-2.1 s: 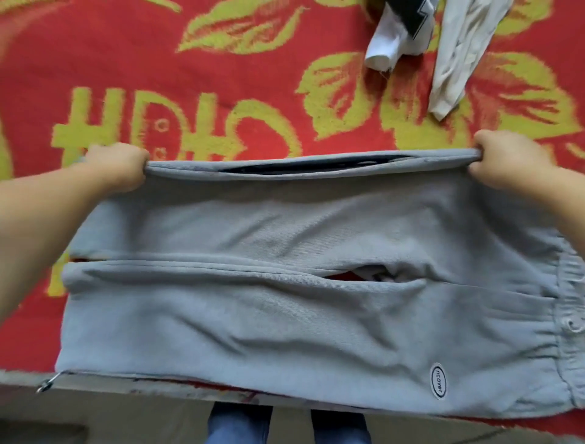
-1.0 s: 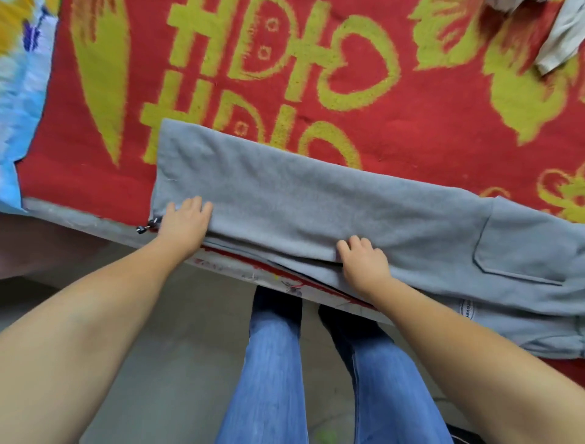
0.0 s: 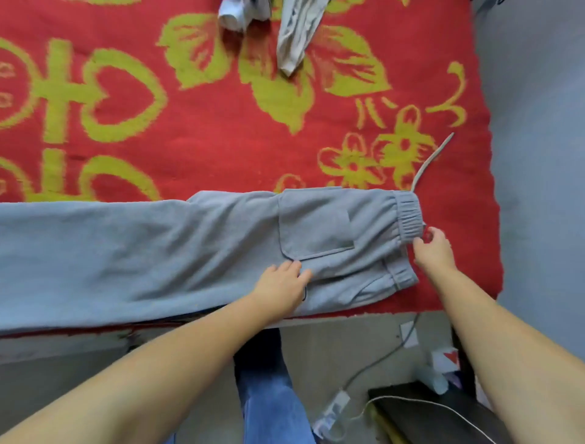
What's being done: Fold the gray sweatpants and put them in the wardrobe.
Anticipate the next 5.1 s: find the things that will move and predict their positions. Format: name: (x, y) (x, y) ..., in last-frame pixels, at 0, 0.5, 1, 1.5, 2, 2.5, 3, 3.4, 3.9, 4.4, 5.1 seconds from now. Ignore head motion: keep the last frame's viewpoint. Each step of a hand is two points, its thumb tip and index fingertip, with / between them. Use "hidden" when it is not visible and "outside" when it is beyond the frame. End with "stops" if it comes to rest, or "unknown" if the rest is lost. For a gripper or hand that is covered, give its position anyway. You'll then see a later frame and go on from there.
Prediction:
gray sweatpants: (201, 256) (250, 255) (233, 261) (228, 261) (140, 260) (139, 257) (140, 265) (74, 267) (60, 267) (68, 267) (95, 269)
left hand: (297, 289)/(303, 272) (309, 283)/(309, 276) (328, 270)/(341, 240) (331, 220)/(340, 241) (202, 235)/(191, 210) (241, 225)/(231, 204) (254, 247)/(243, 228) (107, 229)/(160, 237) (101, 283)/(80, 294) (77, 295)/(51, 277) (163, 234)/(144, 223)
right hand: (416, 242)/(422, 233) (434, 243)/(442, 250) (400, 249)/(415, 250) (370, 239)/(378, 210) (298, 258)/(290, 247) (304, 242)/(314, 239) (296, 253)/(297, 230) (113, 267)/(142, 216) (165, 226)/(173, 205) (210, 223)/(198, 223) (194, 242)/(192, 236)

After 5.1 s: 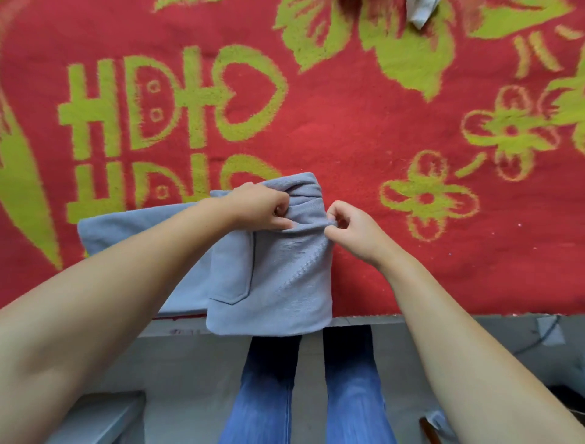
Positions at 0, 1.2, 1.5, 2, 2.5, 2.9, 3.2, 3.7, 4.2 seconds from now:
gray sweatpants: (242, 261) (237, 250) (226, 246) (229, 245) (233, 250) (225, 250) (178, 255) (96, 275) (128, 265)
left hand: (295, 224)/(277, 214) (236, 166)/(226, 159) (335, 324)/(334, 289) (319, 325)/(318, 327) (259, 258)/(240, 233) (254, 257)/(236, 237) (170, 248)/(202, 243) (45, 328)/(67, 336) (75, 332)/(88, 324)
right hand: (328, 232)/(329, 226) (325, 155)/(323, 166) (311, 165)/(313, 167) (305, 150)/(302, 156) (279, 218)/(266, 191) (301, 229)/(303, 224) (209, 224)/(215, 214) (89, 237)/(90, 245) (86, 180)/(101, 185)

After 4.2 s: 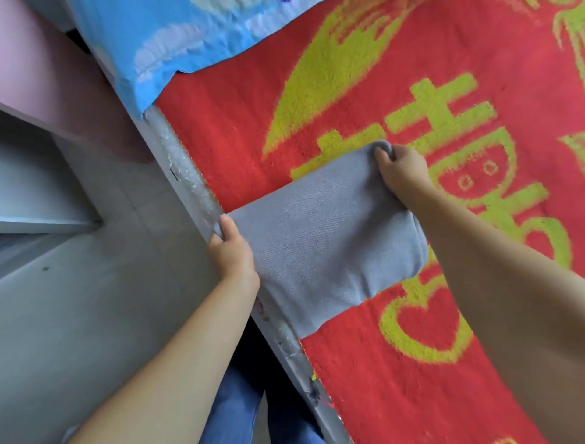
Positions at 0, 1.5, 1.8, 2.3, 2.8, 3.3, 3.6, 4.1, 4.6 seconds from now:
gray sweatpants: (322, 236) (323, 225) (312, 257) outside hidden outside outside outside outside
left hand: (223, 214)/(233, 217) (345, 282)/(325, 228) (266, 241)/(284, 195) outside unknown
right hand: (379, 147)/(384, 166) (369, 248)/(341, 228) (349, 206)/(313, 193) outside unknown

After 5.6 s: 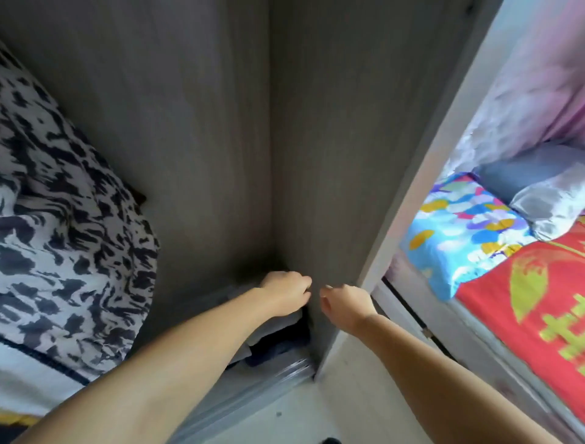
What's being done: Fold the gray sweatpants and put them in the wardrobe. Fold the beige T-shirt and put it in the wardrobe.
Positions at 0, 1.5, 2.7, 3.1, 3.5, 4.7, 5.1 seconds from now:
left hand: (310, 288)/(303, 286) outside outside outside outside unknown
right hand: (321, 293)/(325, 295) outside outside stops

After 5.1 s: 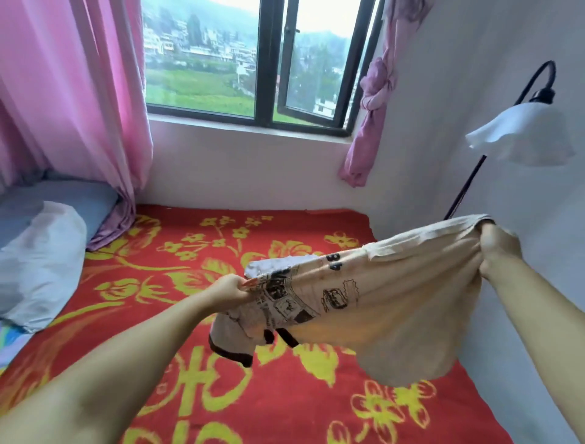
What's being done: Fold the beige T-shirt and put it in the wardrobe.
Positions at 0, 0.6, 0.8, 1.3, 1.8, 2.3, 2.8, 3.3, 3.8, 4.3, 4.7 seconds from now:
beige T-shirt with dark trim: (366, 293) (272, 325) (286, 318) (343, 302) (315, 315) (317, 307) (305, 307) (308, 289) (316, 297) (304, 314) (254, 317)
left hand: (261, 291)/(245, 300) (291, 223)/(289, 222) (313, 218)/(319, 229) (286, 214)/(286, 218) (259, 189)/(258, 200) (251, 175)/(247, 197) (313, 177)/(335, 188) (295, 197)/(291, 193) (279, 180)/(284, 188) (275, 234)/(261, 232) (216, 246)/(215, 245)
right hand: (478, 224)/(470, 227) (312, 268)/(308, 280) (329, 230)/(323, 243) (361, 250)/(356, 251) (410, 219)/(404, 234) (393, 189)/(389, 202) (313, 199)/(306, 185) (350, 189)/(318, 181) (354, 176)/(346, 189) (329, 202)/(323, 204) (309, 261)/(310, 263)

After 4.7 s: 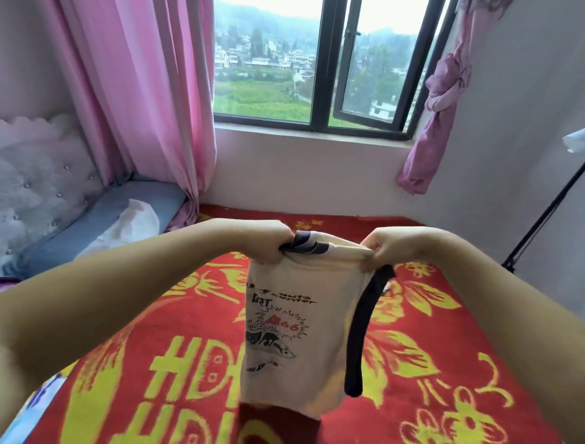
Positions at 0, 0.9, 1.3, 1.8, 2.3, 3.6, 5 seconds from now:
beige T-shirt with dark trim: (306, 325) (262, 369) outside outside (276, 425) (291, 425) (296, 437)
left hand: (271, 249)/(270, 249) outside/(283, 432) outside (264, 401)/(271, 400) (263, 336)/(257, 330) (304, 404)/(306, 380) outside
right hand: (363, 272)/(365, 275) (336, 396)/(312, 396) outside (319, 438)/(315, 429) (312, 441)/(316, 437) (357, 436)/(359, 435) (340, 440)/(336, 443)

